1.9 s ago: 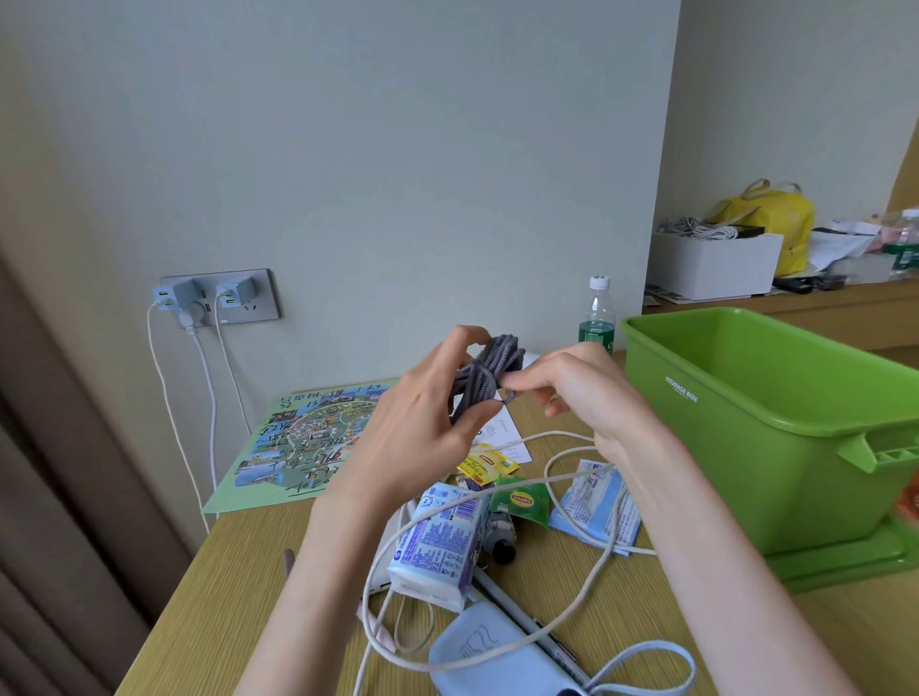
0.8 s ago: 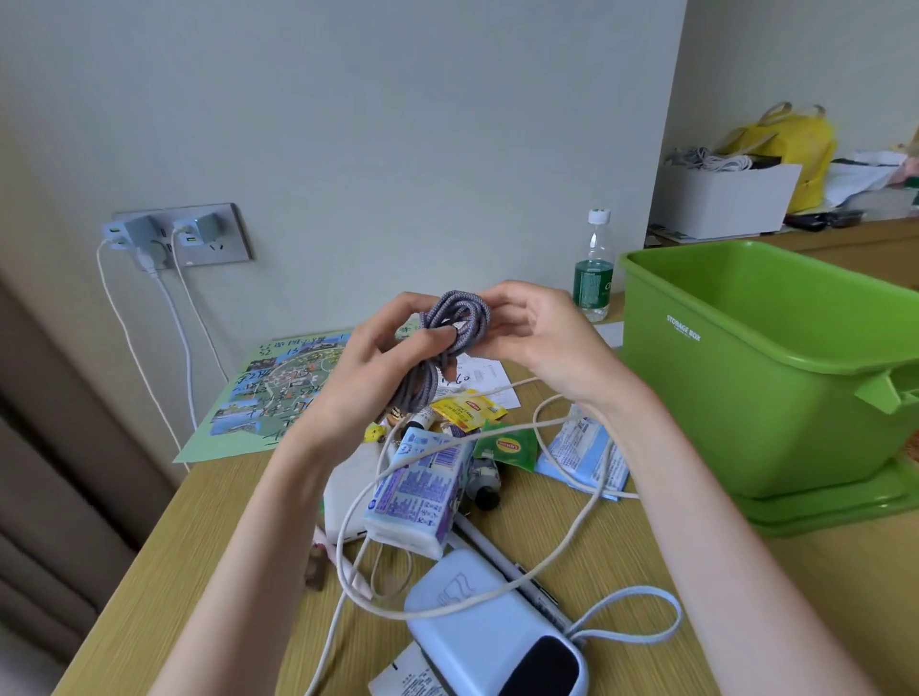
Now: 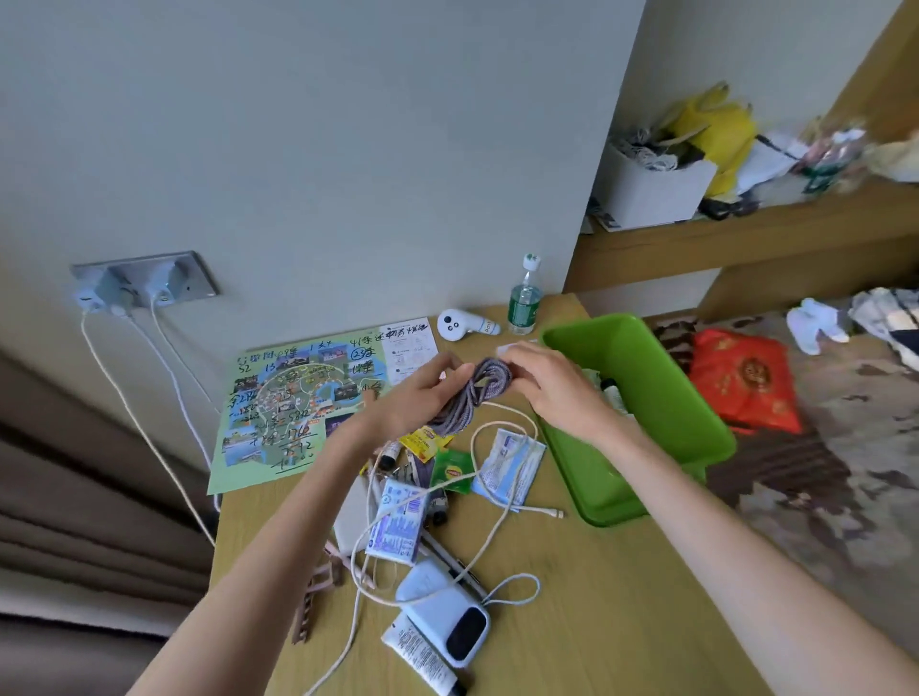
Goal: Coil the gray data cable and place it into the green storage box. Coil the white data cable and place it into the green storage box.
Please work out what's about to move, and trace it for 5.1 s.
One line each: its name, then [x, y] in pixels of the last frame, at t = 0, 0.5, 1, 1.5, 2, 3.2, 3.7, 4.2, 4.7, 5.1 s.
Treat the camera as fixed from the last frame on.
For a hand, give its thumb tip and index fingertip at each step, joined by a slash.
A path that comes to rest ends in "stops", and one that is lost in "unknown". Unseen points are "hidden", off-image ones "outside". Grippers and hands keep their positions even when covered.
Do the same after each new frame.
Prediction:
gray data cable: [475, 392] [671, 396] [644, 463] [644, 463] [644, 463] hidden hidden hidden hidden hidden
white data cable: [474, 475] [474, 475] [474, 475] [474, 475] [481, 516] [485, 277] [488, 331] [488, 343] [497, 339] [507, 320]
left hand: [473, 366]/[464, 388] [672, 404]/[651, 380] [590, 415]/[595, 408] [447, 551]/[429, 513] [421, 538]/[427, 522] [424, 239]/[424, 248] [431, 299]/[441, 321] [405, 255]/[421, 281] [366, 270]/[388, 283] [410, 258]/[417, 287]
right hand: [513, 383]/[498, 369] [700, 382]/[692, 378] [635, 432]/[621, 422] [529, 501]/[490, 455] [509, 515]/[500, 506] [469, 243]/[467, 225] [484, 286]/[476, 273] [525, 376]/[507, 373] [485, 316]/[470, 323] [462, 268]/[464, 264]

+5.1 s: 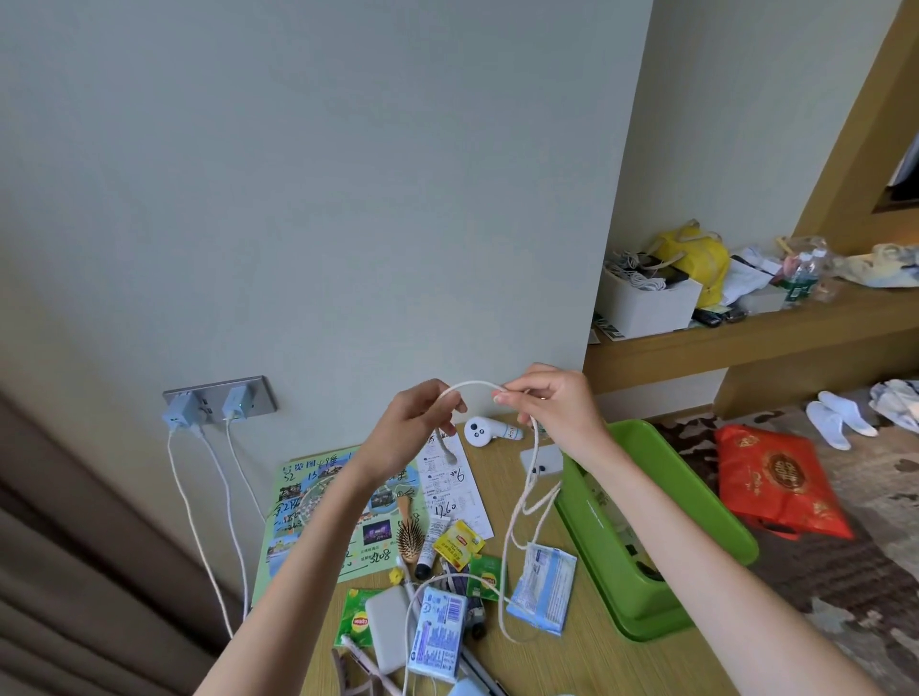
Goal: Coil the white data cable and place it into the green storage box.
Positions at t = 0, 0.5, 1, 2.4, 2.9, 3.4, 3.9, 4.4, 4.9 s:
white data cable: [534, 438] [490, 404] [479, 415] [484, 379] [473, 349] [463, 354] [381, 343] [406, 366] [471, 384]
left hand: [457, 392]/[462, 413] [424, 353]/[437, 383] [378, 334]/[407, 330] [480, 381]/[472, 415] [470, 359]/[497, 383] [469, 362]/[468, 386] [387, 338]/[396, 351] [414, 365]/[412, 388] [480, 387]/[470, 414]
right hand: [497, 397]/[498, 393] [491, 409]/[487, 428] [521, 451]/[518, 467] [503, 367]/[496, 399] [489, 366]/[490, 405] [470, 382]/[462, 413] [470, 454]/[482, 465] [466, 379]/[465, 392] [479, 355]/[487, 369]

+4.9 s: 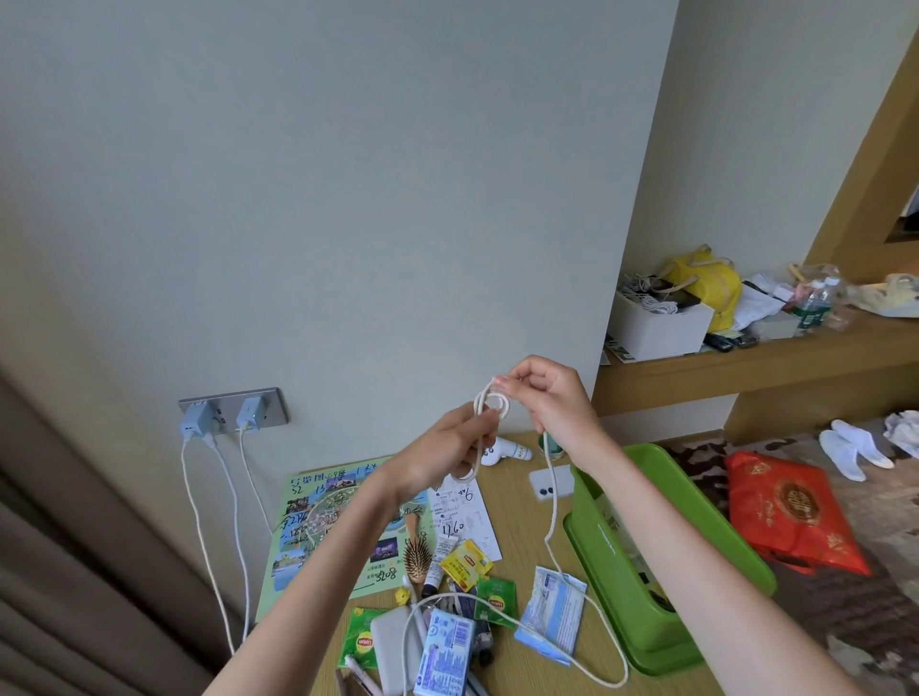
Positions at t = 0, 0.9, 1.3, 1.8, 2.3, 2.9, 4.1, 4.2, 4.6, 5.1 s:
white data cable: [490, 405] [479, 379] [427, 387] [403, 383] [484, 421] [465, 377] [416, 475] [408, 483] [424, 546] outside
left hand: [498, 408]/[488, 435] [484, 383]/[495, 403] [426, 368]/[442, 377] [409, 381]/[414, 406] [504, 423]/[491, 451] [470, 373]/[489, 387] [419, 456]/[431, 476] [414, 470]/[424, 491] [433, 545]/[434, 567] outside
right hand: [498, 376]/[505, 390] [484, 405]/[485, 444] [481, 455]/[481, 470] [496, 430]/[494, 443] [479, 394]/[481, 398] [496, 392]/[487, 429] [504, 582]/[509, 594] [508, 588]/[510, 602] [502, 573]/[498, 586] [527, 683]/[527, 675]

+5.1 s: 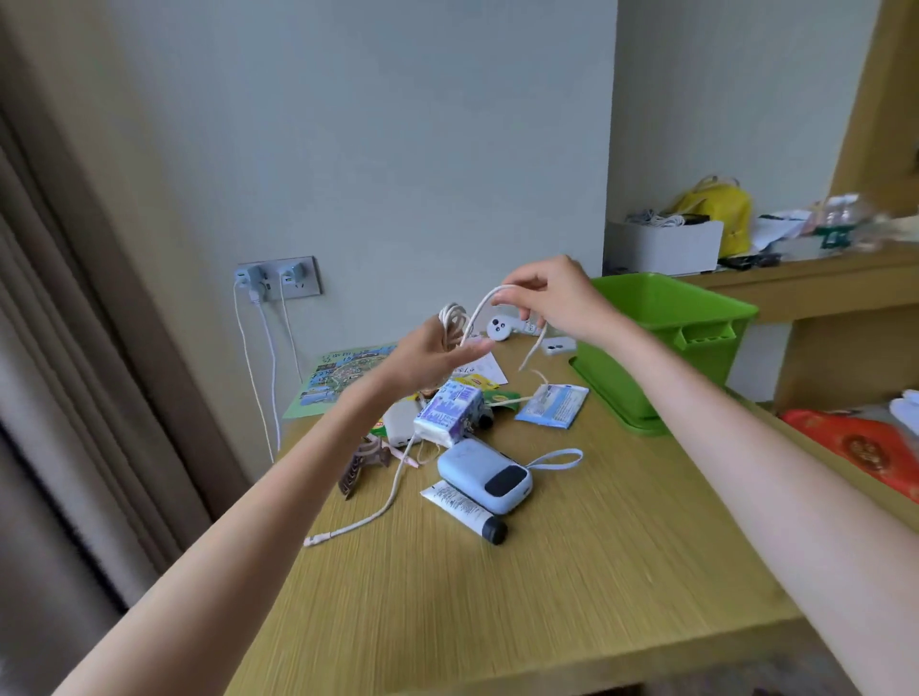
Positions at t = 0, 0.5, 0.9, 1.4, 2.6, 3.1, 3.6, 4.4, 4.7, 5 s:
white data cable: [455, 324] [464, 316] [452, 313] [480, 316] [442, 277] [450, 220] [430, 191] [437, 202] [444, 202] [409, 216]
left hand: [491, 337]/[462, 348] [473, 306]/[483, 343] [452, 302]/[478, 320] [489, 302]/[502, 332] [465, 295]/[447, 291] [474, 228]/[445, 241] [446, 143]/[432, 188] [453, 186]/[475, 214] [463, 192]/[459, 233] [414, 171]/[413, 201]
right hand: [495, 293]/[499, 305] [500, 314]/[500, 316] [497, 324]/[488, 344] [491, 333]/[498, 357] [500, 260]/[494, 271] [464, 181]/[465, 195] [489, 188]/[481, 212] [475, 249]/[501, 271] [470, 252]/[501, 274] [469, 294]/[488, 312]

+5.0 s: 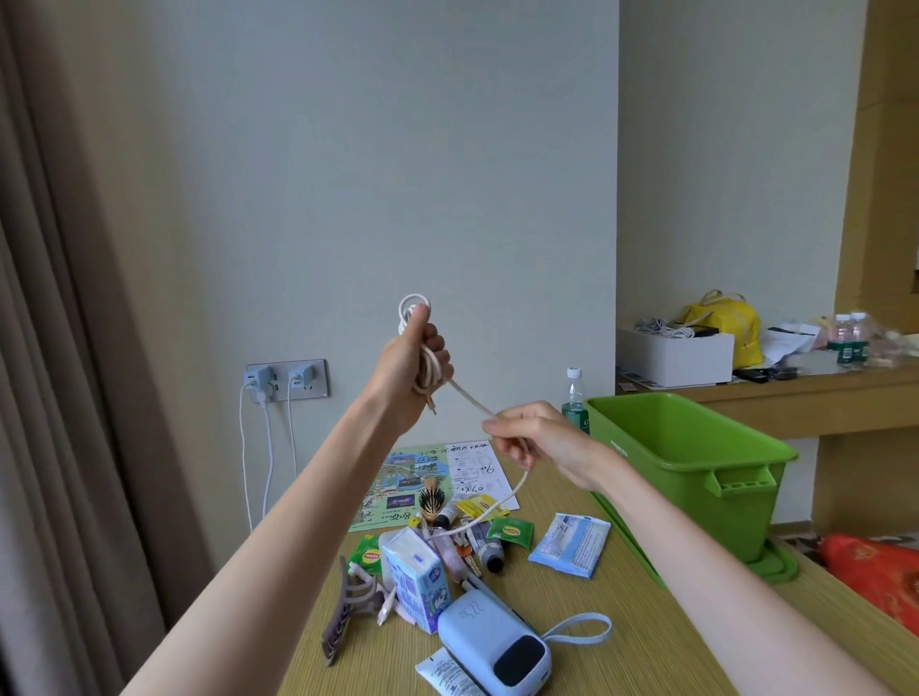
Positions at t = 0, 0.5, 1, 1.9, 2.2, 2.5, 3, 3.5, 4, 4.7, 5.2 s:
white data cable: [421, 349] [404, 367] [421, 423] [395, 377] [399, 386] [392, 403] [397, 402] [485, 436] [495, 427] [492, 431] [540, 450]
left hand: [429, 305]/[425, 335] [421, 359]/[413, 395] [437, 431]/[414, 453] [410, 363]/[425, 382] [415, 368]/[419, 400] [404, 363]/[410, 384] [416, 385]/[418, 407] [514, 478]/[492, 467] [513, 448]/[500, 459] [496, 434]/[480, 430] [540, 456]/[526, 475]
right hand: [480, 428]/[500, 450] [464, 388]/[453, 403] [413, 395]/[423, 394] [410, 381]/[423, 431] [421, 413]/[431, 442] [464, 420]/[474, 439] [487, 428]/[492, 447] [486, 377]/[487, 400] [506, 431]/[508, 457] [504, 446]/[514, 477] [512, 408]/[519, 431]

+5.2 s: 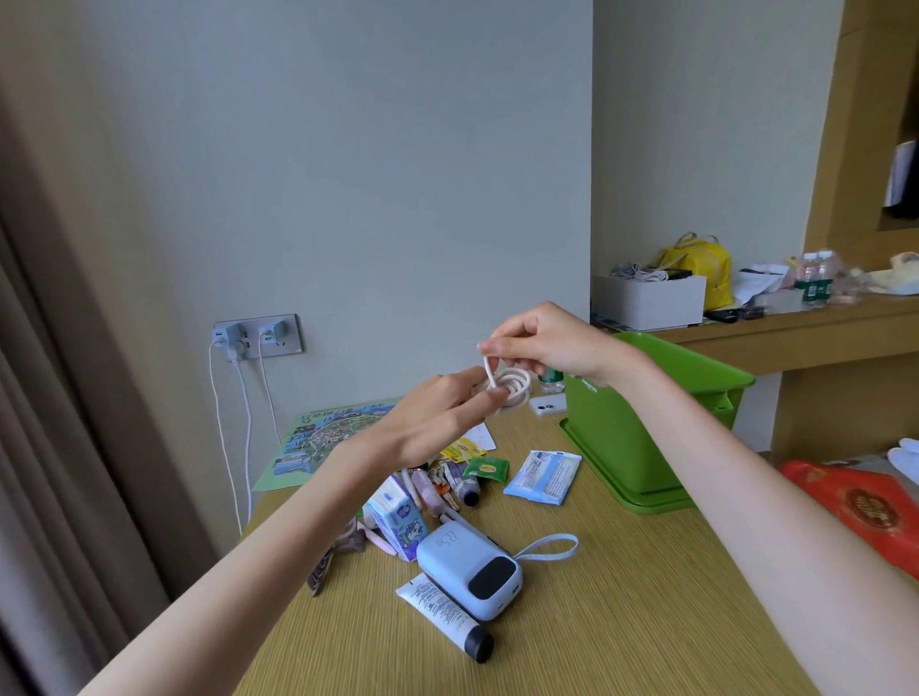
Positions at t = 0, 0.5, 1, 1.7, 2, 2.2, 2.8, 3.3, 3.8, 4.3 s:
white data cable: [505, 383] [505, 374] [464, 354] [465, 358] [474, 362] [477, 359] [488, 362] [502, 367] [586, 356] [670, 366]
left hand: [505, 388]/[492, 408] [496, 379]/[490, 357] [458, 361]/[459, 363] [464, 358]/[464, 367] [475, 362]/[475, 358] [480, 363]/[473, 350] [506, 377]/[481, 346] [500, 369]/[502, 365] [587, 358]/[579, 363] [663, 364]/[661, 355]
right hand: [477, 344]/[485, 366] [481, 353]/[492, 367] [481, 372]/[491, 369] [488, 361]/[483, 352] [490, 362]/[489, 371] [489, 363]/[489, 370] [487, 360]/[513, 355] [527, 391]/[510, 365] [603, 357]/[609, 357] [686, 356]/[693, 351]

